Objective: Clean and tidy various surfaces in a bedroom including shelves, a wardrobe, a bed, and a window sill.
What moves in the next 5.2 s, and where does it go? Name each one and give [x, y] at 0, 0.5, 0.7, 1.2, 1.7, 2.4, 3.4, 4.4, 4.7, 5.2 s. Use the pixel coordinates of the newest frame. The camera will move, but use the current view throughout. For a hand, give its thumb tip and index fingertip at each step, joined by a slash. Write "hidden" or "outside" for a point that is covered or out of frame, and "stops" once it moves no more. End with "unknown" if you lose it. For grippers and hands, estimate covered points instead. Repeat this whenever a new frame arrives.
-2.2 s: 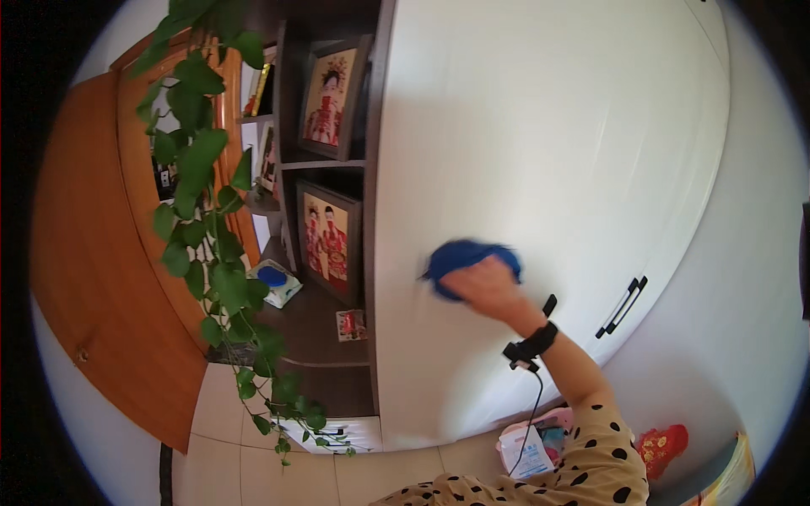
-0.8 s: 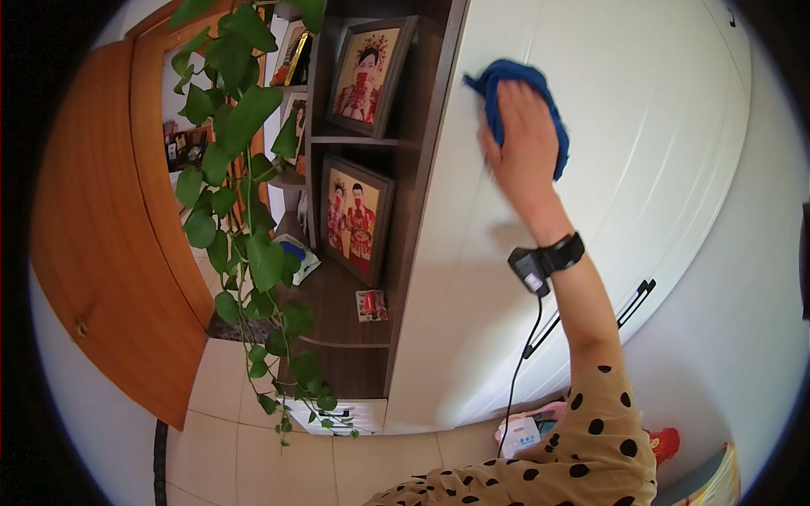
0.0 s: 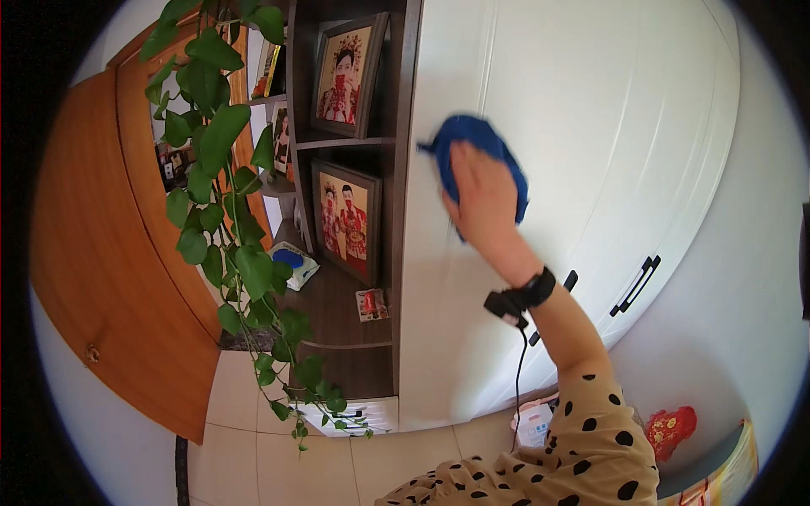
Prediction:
blue cleaning cloth: [478, 167] [477, 145] [479, 146] [422, 286] [444, 372] [561, 441] outside outside outside outside
left hand: [327, 470]/[332, 472] [326, 473]/[330, 475] [326, 480]/[331, 481] [329, 477]/[329, 472] [396, 428]/[398, 417] [557, 442]/[568, 426] [618, 465]/[617, 470] outside outside outside
right hand: [446, 187]/[453, 139] [449, 161]/[452, 112] [453, 162]/[453, 114] [413, 310]/[400, 284] [431, 381]/[420, 375] [574, 437]/[565, 435] outside outside outside outside

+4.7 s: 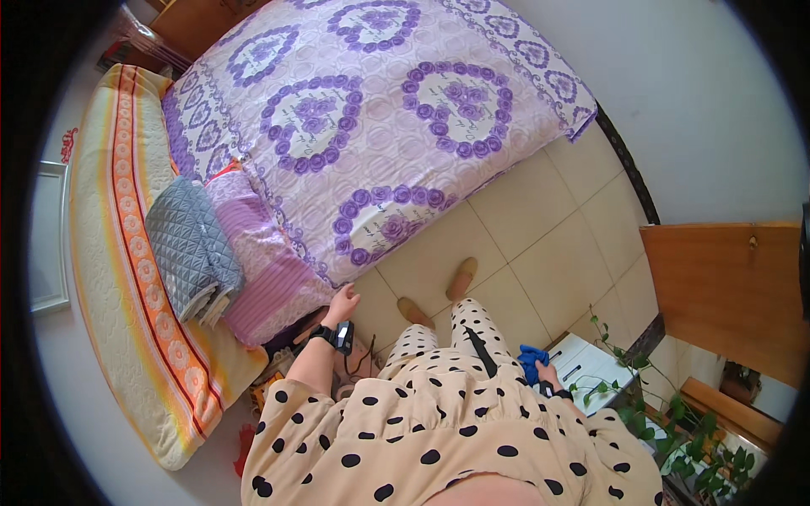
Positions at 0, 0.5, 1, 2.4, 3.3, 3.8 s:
blue cleaning cloth: [532, 362] [553, 295] [550, 248] [505, 150] [542, 121] [561, 101]
left hand: [356, 299]/[349, 286] [387, 246]/[362, 238] [409, 173]/[386, 169] [508, 144]/[503, 153] [548, 117]/[539, 124] [569, 99]/[560, 104]
right hand: [531, 357]/[529, 356] [560, 294]/[559, 296] [564, 252]/[561, 255] [570, 112]/[572, 102] [624, 102]/[605, 96] [626, 69]/[615, 67]

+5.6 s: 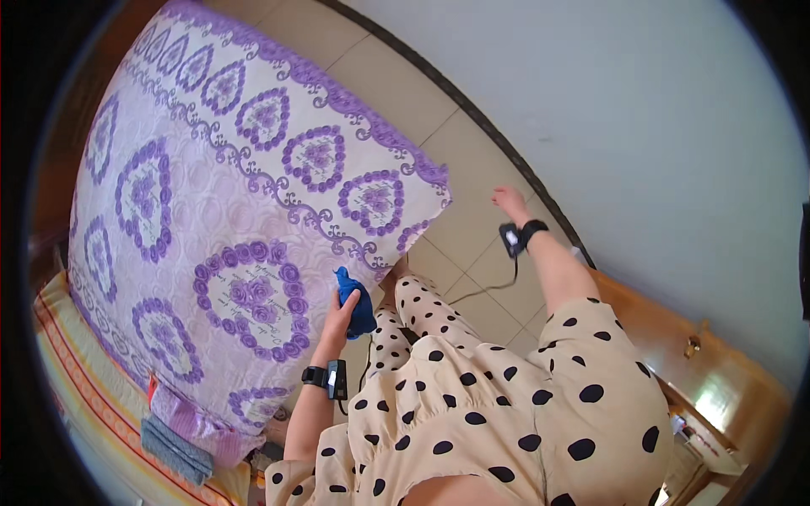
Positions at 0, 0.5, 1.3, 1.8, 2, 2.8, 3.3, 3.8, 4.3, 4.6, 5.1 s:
blue cleaning cloth: [354, 304] [450, 239] [526, 151] [432, 166] [367, 188] [358, 131] [374, 128] [386, 125] [290, 75] [288, 87] [311, 83]
left hand: [357, 291]/[351, 286] [445, 242]/[440, 227] [434, 221]/[413, 224] [412, 156]/[411, 157] [373, 180]/[343, 188] [352, 135]/[340, 149] [367, 128]/[363, 141] [371, 132]/[376, 138] [280, 81]/[287, 89] [277, 90]/[281, 98] [298, 86]/[301, 94]
right hand: [493, 196]/[492, 191] [447, 239]/[439, 221] [521, 137]/[516, 145] [428, 152]/[418, 155] [379, 112]/[370, 114] [302, 84]/[293, 94] [301, 76]/[289, 86] [239, 168]/[226, 187] [198, 66]/[189, 71] [193, 100]/[179, 112] [224, 61]/[218, 69]

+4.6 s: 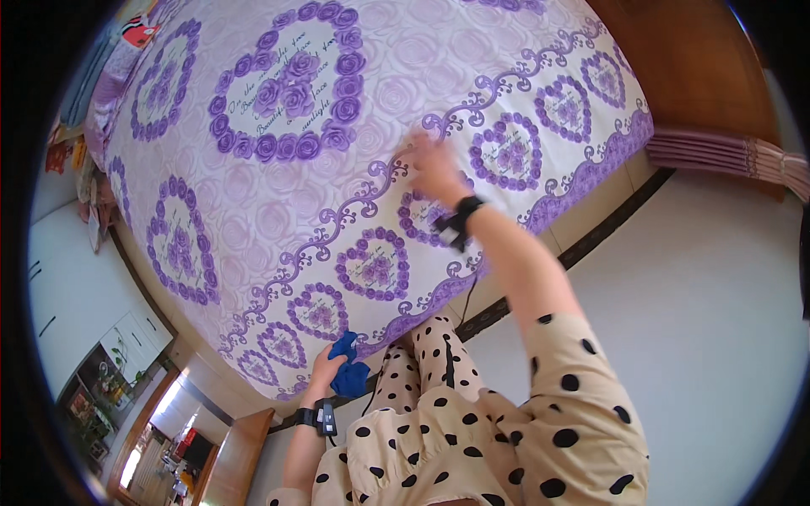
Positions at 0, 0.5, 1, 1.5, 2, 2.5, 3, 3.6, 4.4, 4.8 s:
blue cleaning cloth: [348, 366] [348, 381] [393, 354] [544, 282] [523, 275] [559, 225] [661, 200] [689, 152] [722, 90] [698, 72]
left hand: [353, 349]/[353, 338] [351, 368]/[352, 356] [392, 347]/[389, 336] [548, 272]/[538, 258] [527, 263]/[517, 254] [560, 224]/[547, 217] [665, 187]/[653, 185] [686, 121]/[678, 137] [713, 69]/[712, 79] [683, 48]/[683, 53]
right hand: [435, 178]/[431, 147] [466, 250]/[465, 231] [581, 186]/[588, 162] [623, 155]/[624, 153] [588, 146]/[580, 113] [610, 116]/[608, 94] [677, 123]/[675, 121] [708, 156]/[703, 153] [709, 67]/[704, 65] [690, 44]/[684, 44]

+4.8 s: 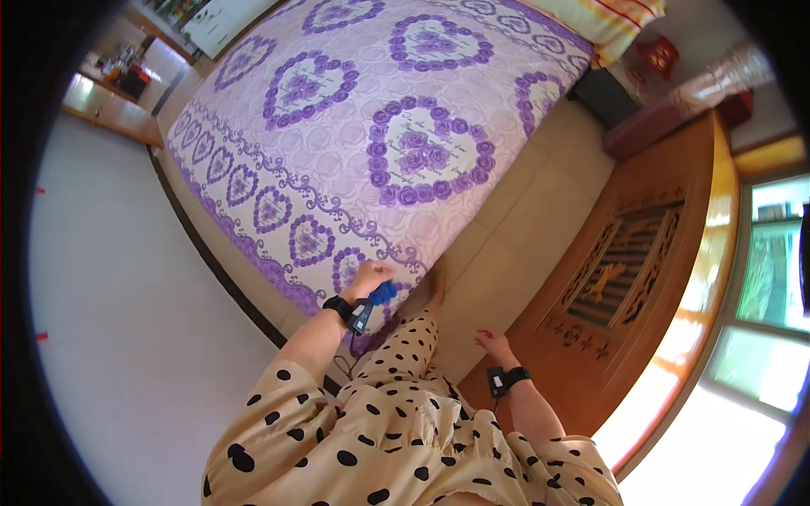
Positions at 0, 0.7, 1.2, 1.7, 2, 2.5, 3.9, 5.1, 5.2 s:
blue cleaning cloth: [382, 293] [429, 226] [427, 221] [504, 234] [475, 186] [477, 197] [462, 107] [542, 153] [518, 125]
left hand: [395, 270]/[396, 276] [434, 204]/[428, 217] [451, 191]/[423, 179] [499, 218]/[492, 215] [460, 173]/[444, 167] [465, 183]/[459, 187] [459, 104]/[444, 97] [541, 143]/[537, 148] [519, 116]/[512, 118]
right hand: [478, 334]/[477, 330] [517, 194]/[517, 191] [490, 145]/[480, 131] [525, 188]/[513, 184] [480, 152]/[466, 143] [490, 144]/[476, 136] [457, 83]/[448, 70] [567, 106]/[559, 101] [554, 80]/[547, 74]

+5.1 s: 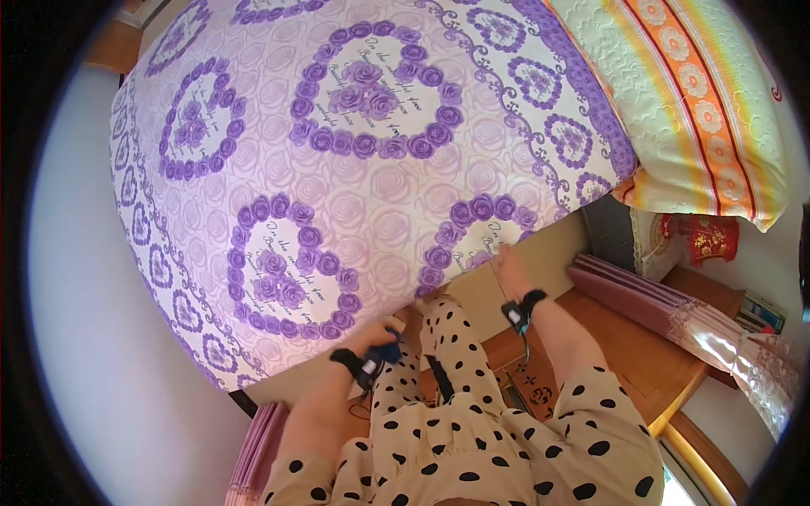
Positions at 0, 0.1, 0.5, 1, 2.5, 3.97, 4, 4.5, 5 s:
blue cleaning cloth: [389, 347] [379, 300] [468, 225] [485, 170] [502, 219] [485, 267] [483, 267] [481, 266] [497, 240]
left hand: [395, 336]/[397, 326] [389, 287]/[387, 275] [464, 223]/[454, 197] [481, 169]/[467, 139] [497, 211]/[483, 180] [484, 256]/[470, 239] [482, 255]/[468, 237] [478, 260]/[465, 239] [505, 226]/[500, 207]
right hand: [499, 266]/[496, 249] [511, 217]/[508, 200] [528, 182]/[523, 158] [555, 110]/[549, 89] [589, 132]/[594, 110] [541, 177]/[544, 153] [561, 180]/[566, 159] [526, 203]/[522, 176] [628, 230]/[628, 223]

